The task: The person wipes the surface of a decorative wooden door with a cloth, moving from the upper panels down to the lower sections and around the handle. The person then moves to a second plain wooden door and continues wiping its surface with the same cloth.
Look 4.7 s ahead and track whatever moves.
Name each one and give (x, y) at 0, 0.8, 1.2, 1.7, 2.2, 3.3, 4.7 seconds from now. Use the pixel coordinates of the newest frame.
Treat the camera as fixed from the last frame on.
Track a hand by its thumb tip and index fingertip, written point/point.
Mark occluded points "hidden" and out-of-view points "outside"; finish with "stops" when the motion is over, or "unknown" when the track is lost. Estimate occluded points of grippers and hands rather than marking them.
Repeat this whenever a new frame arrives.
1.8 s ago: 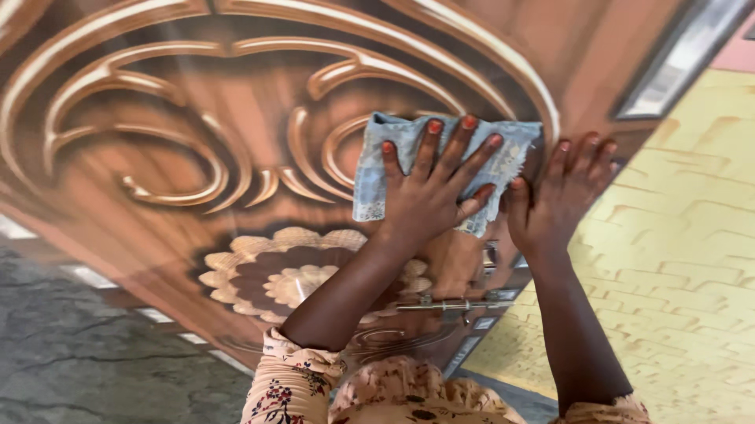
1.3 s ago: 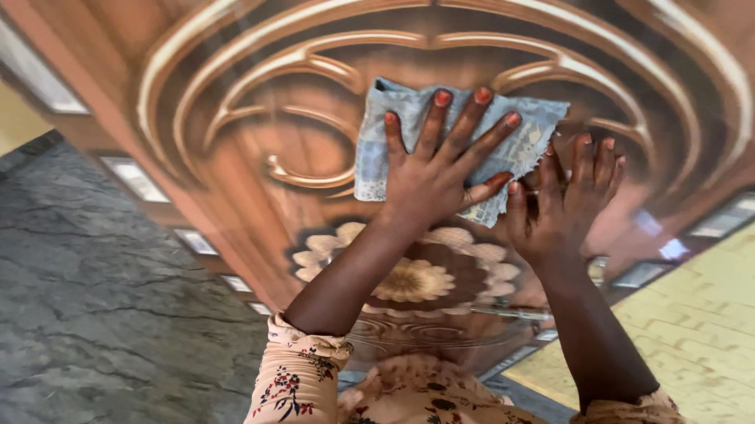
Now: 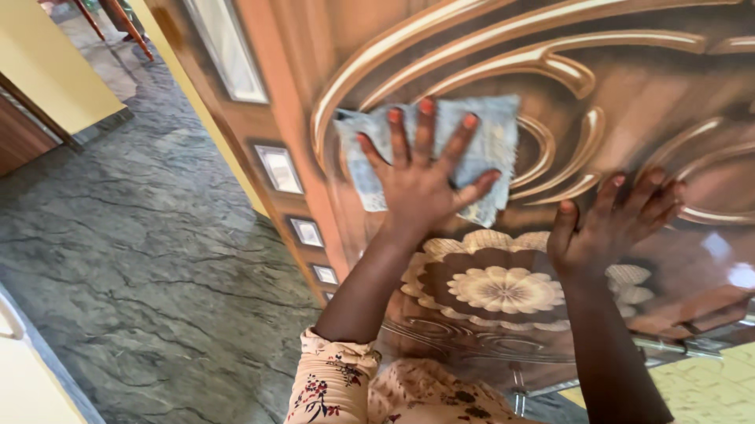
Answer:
light blue cloth: (431, 153) (344, 235) (394, 253) (544, 246) (614, 279) (749, 391) outside
wooden door with one decorated side: (495, 183) (495, 183) (495, 183) (495, 183) (490, 180) (520, 226) outside
left hand: (496, 180)/(467, 124) (378, 239)/(338, 218) (432, 256)/(398, 236) (579, 251)/(556, 220) (638, 288)/(638, 263) (741, 369)/(728, 360) outside
right hand: (570, 204)/(620, 175) (566, 215)/(611, 190) (557, 221)/(597, 195) (747, 313)/outside outside outside outside

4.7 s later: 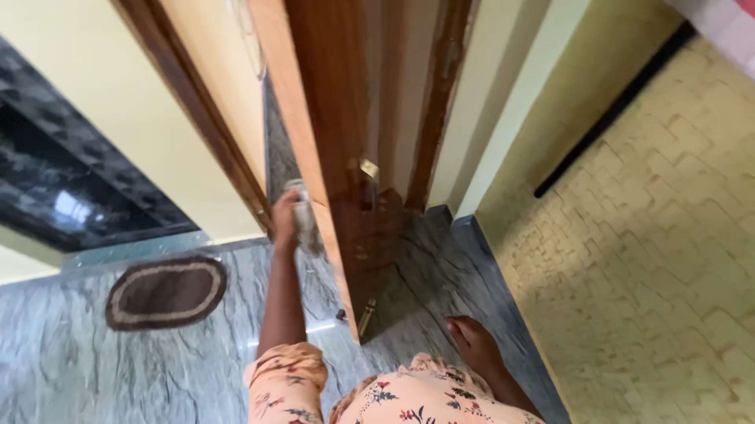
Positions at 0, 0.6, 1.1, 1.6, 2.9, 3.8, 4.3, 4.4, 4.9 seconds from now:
light blue cloth: (304, 218) (197, 203) (228, 109) (197, 60) (195, 26) outside outside outside outside
wooden door with one decorated side: (366, 141) (321, 118) (306, 47) (291, 26) outside stops
left hand: (293, 195)/(301, 190) (210, 206)/(200, 201) (249, 106)/(229, 81) (217, 61)/(201, 38) (212, 32)/(196, 7) outside outside outside outside
right hand: (450, 328)/(449, 320) (381, 299)/(382, 294) (359, 194)/(361, 199) (321, 180)/(323, 182) (283, 29)/(287, 23) outside outside outside outside

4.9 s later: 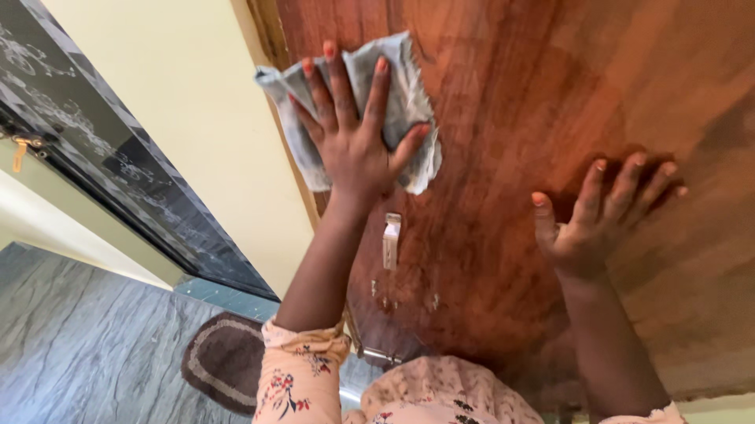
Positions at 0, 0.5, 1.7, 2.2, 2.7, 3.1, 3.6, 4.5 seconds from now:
light blue cloth: (354, 112) (343, 207) (525, 163) (542, 170) (562, 181) (611, 142) outside (751, 283)
left hand: (425, 125)/(382, 65) (379, 211)/(360, 182) (601, 200)/(594, 133) (585, 199)/(616, 166) (485, 203)/(490, 166) (479, 214)/(470, 171) (555, 225)/(555, 188) outside
right hand: (543, 197)/(602, 159) (545, 194)/(600, 163) (564, 239)/(610, 197) (522, 238)/(577, 168) (489, 190)/(561, 134) (522, 147)/(611, 85) outside (694, 274)/outside

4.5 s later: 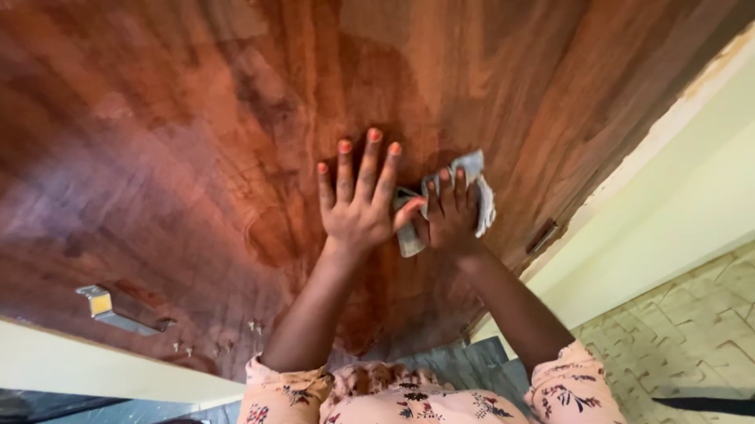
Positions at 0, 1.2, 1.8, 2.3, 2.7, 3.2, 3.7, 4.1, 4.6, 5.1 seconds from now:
light blue cloth: (448, 200) (530, 215) (543, 99) (650, 96) (607, 176) (705, 162) (708, 154) (704, 156) (663, 207) (624, 162)
left hand: (422, 192)/(392, 141) (412, 174)/(383, 137) (407, 178)/(380, 142) (403, 176)/(376, 141) stops
right hand: (416, 208)/(439, 176) (509, 207)/(557, 189) (473, 125)/(533, 64) (620, 91)/(691, 51) (627, 167)/(670, 151) (742, 149)/outside (743, 128)/outside (738, 138)/outside (679, 168)/(717, 134) (652, 143)/(701, 99)

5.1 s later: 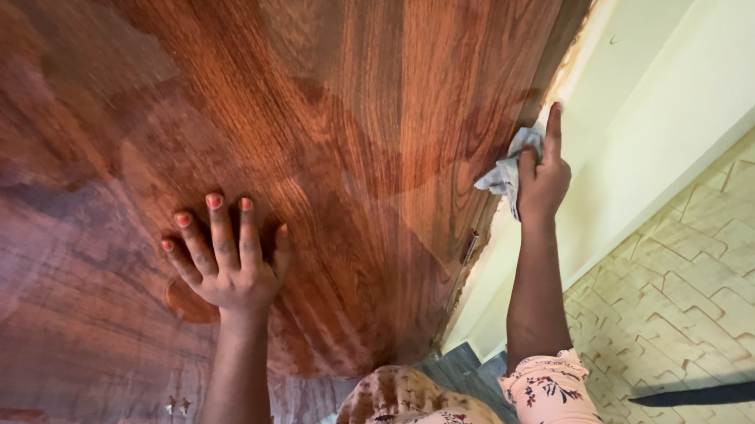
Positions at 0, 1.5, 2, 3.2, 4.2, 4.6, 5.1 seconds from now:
light blue cloth: (511, 172) (471, 123) (460, 194) (502, 77) (506, 78) (454, 169) (465, 160)
right hand: (531, 150)/(560, 106) (448, 111)/(502, 77) (439, 187)/(461, 158) (498, 55)/(526, 20) (484, 69)/(530, 21) (432, 165)/(469, 129) (439, 158)/(478, 116)

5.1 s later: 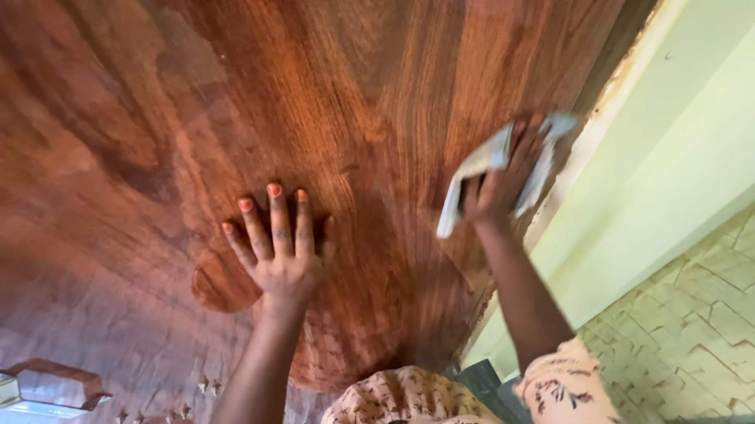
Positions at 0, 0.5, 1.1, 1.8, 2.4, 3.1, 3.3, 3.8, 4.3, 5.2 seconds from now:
light blue cloth: (505, 168) (533, 92) (486, 224) (457, 171) (475, 186) (330, 232) (331, 236) (278, 237) (248, 226) (144, 184)
left hand: (337, 216)/(307, 188) (381, 210)/(370, 180) (380, 207)/(371, 177) (394, 231)/(363, 185) (368, 236)/(344, 203) (258, 289)/(233, 243) (285, 330)/(268, 311) (322, 293)/(281, 237) (328, 207)/(259, 174) (250, 170)/(141, 137)
right hand: (479, 165)/(521, 125) (501, 91)/(545, 43) (463, 222)/(503, 197) (402, 195)/(461, 136) (431, 201)/(481, 153) (278, 259)/(315, 203) (282, 258)/(318, 212) (315, 246)/(345, 200) (351, 216)/(363, 171) (345, 211)/(361, 171)

